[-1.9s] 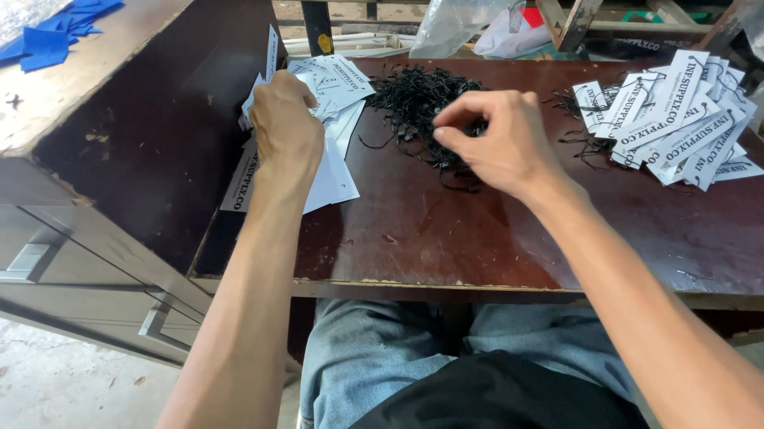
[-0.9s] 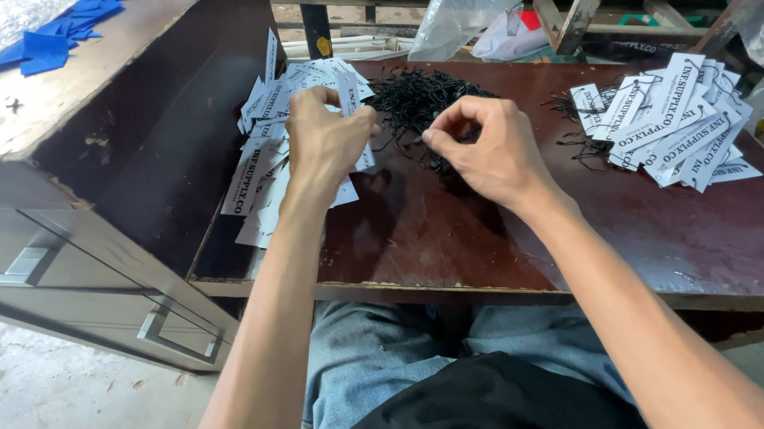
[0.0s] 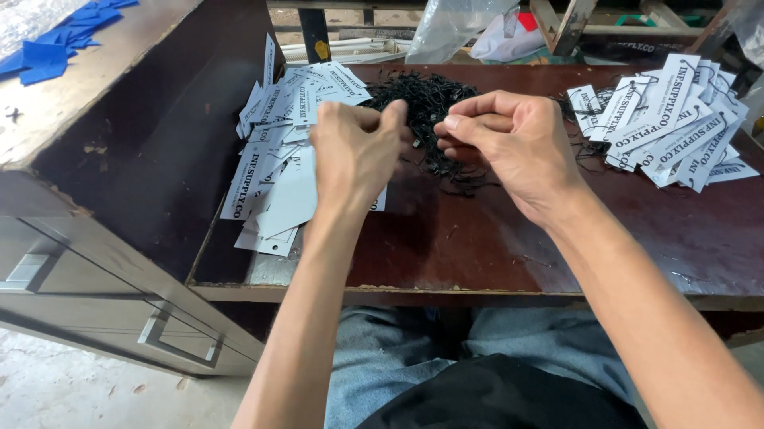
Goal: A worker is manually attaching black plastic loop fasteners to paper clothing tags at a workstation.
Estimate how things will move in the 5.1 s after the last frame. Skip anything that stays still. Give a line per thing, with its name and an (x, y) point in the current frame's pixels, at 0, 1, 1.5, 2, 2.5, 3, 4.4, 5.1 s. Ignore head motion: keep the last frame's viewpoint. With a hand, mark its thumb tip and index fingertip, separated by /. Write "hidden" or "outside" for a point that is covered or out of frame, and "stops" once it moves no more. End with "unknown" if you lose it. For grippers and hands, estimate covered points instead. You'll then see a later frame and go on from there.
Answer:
white printed paper tag: (377, 194) (377, 194) hidden hidden hidden hidden (413, 165) (418, 174)
black loop fastener string: (427, 124) (443, 123) (451, 134) (458, 134) (474, 137) (465, 142) (453, 140) (456, 140)
left hand: (403, 109)/(412, 136) (380, 83)/(384, 84) (449, 132)/(449, 118) (407, 145)/(376, 101) (391, 169)/(363, 133) (373, 181)/(376, 153) (437, 136)/(437, 118) (446, 134)/(438, 140)
right hand: (443, 120)/(448, 113) (491, 163)/(490, 163) (458, 125)/(450, 129) (458, 122)/(455, 127) (474, 124)/(472, 130) (463, 132)/(464, 136) (442, 133)/(456, 108) (443, 136)/(456, 107)

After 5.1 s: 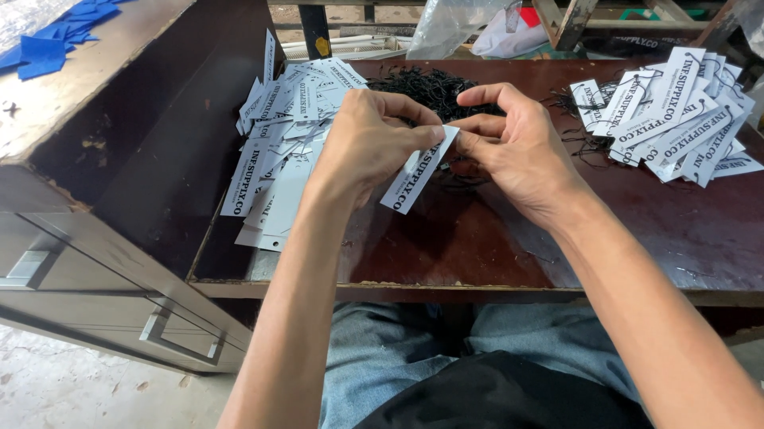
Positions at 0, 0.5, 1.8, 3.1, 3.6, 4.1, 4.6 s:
white printed paper tag: (419, 169) (417, 175) (436, 168) (397, 155) (377, 151) (391, 129) (430, 114)
black loop fastener string: (457, 136) (450, 129) (455, 118) (469, 107) (457, 113) (438, 115) (436, 110)
left hand: (447, 130)/(439, 136) (430, 135)/(438, 145) (438, 146)/(432, 156) (396, 141)/(392, 140) (372, 137)/(369, 136) (378, 117)/(375, 121) (413, 101)/(416, 111)
right hand: (444, 131)/(457, 102) (446, 137)/(439, 118) (448, 127)/(450, 124) (519, 101)/(520, 102) (534, 110)/(534, 111) (495, 139)/(497, 127) (459, 150)/(454, 148)

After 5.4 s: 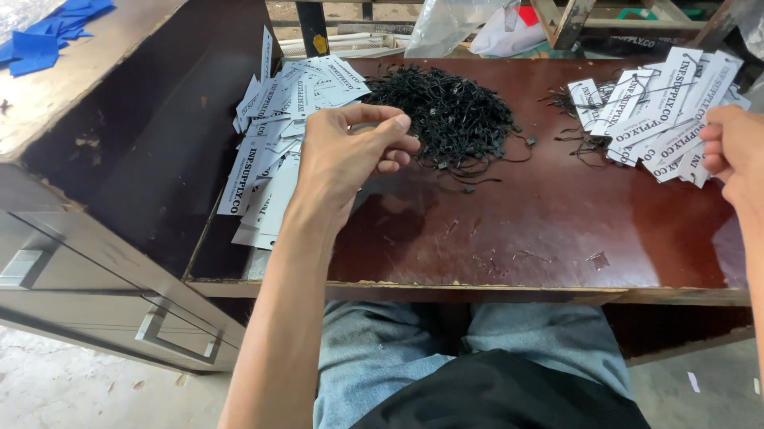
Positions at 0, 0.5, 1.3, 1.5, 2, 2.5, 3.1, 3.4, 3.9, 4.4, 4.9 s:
white printed paper tag: hidden hidden hidden hidden (352, 121) (381, 140) (374, 148) stops
black loop fastener string: hidden hidden hidden hidden (401, 153) (422, 146) (434, 140) (445, 130) (459, 142) (463, 153) (475, 151)
left hand: (409, 117)/(409, 123) (380, 133)/(386, 139) (291, 122)/(307, 109) (287, 115)/(298, 95) (322, 129)/(329, 111) (396, 161)/(397, 160) (431, 123)/(444, 144) (424, 121)/(430, 131) (456, 149)/(457, 146) (452, 194)/(469, 192) (463, 211)/(470, 225)
right hand: (713, 116)/(710, 117) (584, 102)/(589, 109) (469, 138)/(472, 144) (438, 146)/(439, 142) (401, 158)/(404, 156) (431, 135)/(426, 137) (431, 145)/(437, 128) (464, 107)/(459, 118) (443, 125)/(436, 138) (465, 92)/(463, 102) (482, 71)/(481, 72)

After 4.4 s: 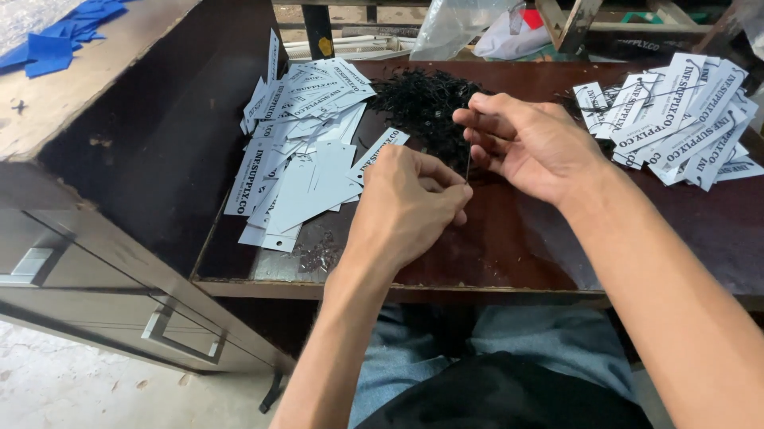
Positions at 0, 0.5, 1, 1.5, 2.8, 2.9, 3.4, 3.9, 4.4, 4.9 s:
white printed paper tag: (378, 154) (378, 154) (378, 154) (384, 144) (406, 103) (408, 101) (407, 104) (398, 105) (396, 106) (374, 117)
black loop fastener string: (469, 157) (480, 156) (479, 138) (448, 149) (432, 150) (428, 143) (431, 145) (443, 135) (452, 131) (440, 137)
left hand: (458, 198)/(475, 196) (469, 215)/(475, 230) (379, 158)/(362, 155) (382, 171)/(357, 134) (416, 140)/(405, 128) (417, 142)/(405, 131) (420, 144)/(419, 133) (406, 131)/(399, 128) (389, 136)/(383, 126) (365, 136)/(364, 133)
right hand: (471, 97)/(469, 107) (488, 77)/(487, 78) (480, 84)/(479, 91) (444, 136)/(446, 133) (429, 154)/(415, 146) (425, 140)/(415, 146) (435, 139)/(428, 138) (462, 124)/(455, 119) (503, 112)/(499, 107) (526, 117)/(519, 112)

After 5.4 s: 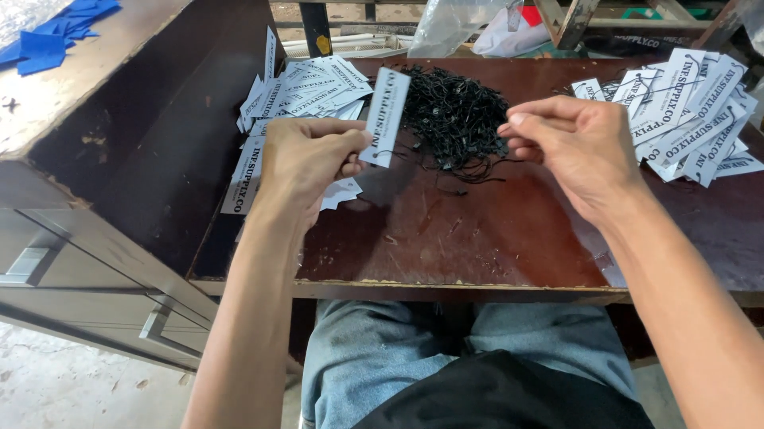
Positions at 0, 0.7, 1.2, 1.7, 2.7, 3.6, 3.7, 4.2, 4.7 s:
white printed paper tag: (384, 117) (440, 141) (618, 73) (707, 95) (691, 147) stops
black loop fastener string: (439, 142) (438, 157) (612, 100) (672, 84) (661, 100) stops
black loop fastener string: hidden hidden hidden hidden hidden (448, 143) (449, 140) (453, 122) (439, 133)
left hand: (370, 140)/(370, 132) (415, 128)/(411, 123) (380, 133)/(376, 104) (388, 136)/(393, 134) (321, 108)/(319, 88) (320, 142)/(281, 67) (336, 142)/(284, 70) (362, 164)/(348, 128) (451, 145)/(446, 90)
right hand: (509, 122)/(505, 114) (477, 151)/(477, 161) (626, 104)/(632, 107) (710, 108)/(698, 117) (459, 141)/(462, 131) (453, 140)/(452, 148) (454, 135)/(451, 141) (459, 117)/(458, 122) (445, 123)/(447, 127)

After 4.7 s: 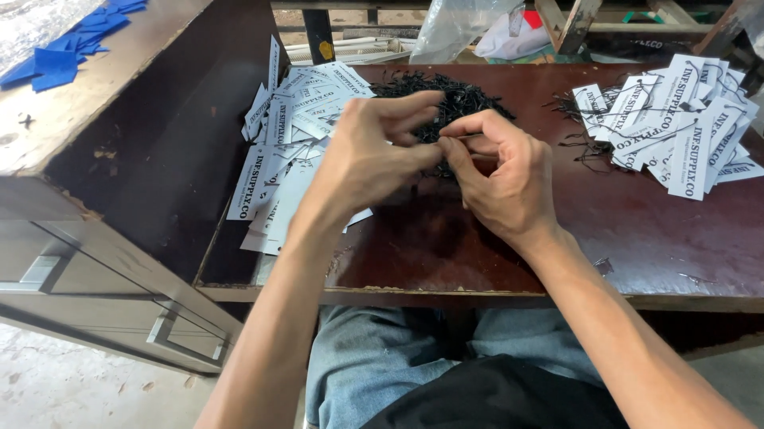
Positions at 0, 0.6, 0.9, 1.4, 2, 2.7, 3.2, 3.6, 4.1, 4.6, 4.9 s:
white printed paper tag: (370, 152) (374, 155) (376, 157) (376, 157) (376, 129) (432, 165) (431, 171) (449, 142) (440, 160) stops
black loop fastener string: (439, 143) (427, 140) (426, 136) (464, 139) (453, 145) (449, 147) (446, 147) (454, 141) stops
left hand: (452, 155)/(446, 100) (412, 123)/(416, 125) (389, 119)/(398, 127) (387, 129)/(379, 129) (361, 141)/(365, 144) (421, 157)/(436, 145) (441, 159)/(445, 146) (446, 159)/(451, 143) (451, 175)/(468, 147) (434, 180)/(452, 167) (443, 178)/(448, 159)
right hand: (446, 133)/(447, 137) (440, 151)/(439, 153) (453, 146)/(453, 148) (470, 130)/(465, 127) (456, 142)/(453, 134) (446, 141)/(452, 140) (444, 141)/(452, 140) (453, 140)/(449, 137) (450, 130)/(447, 135) (457, 140)/(447, 143) (457, 135)/(451, 138)

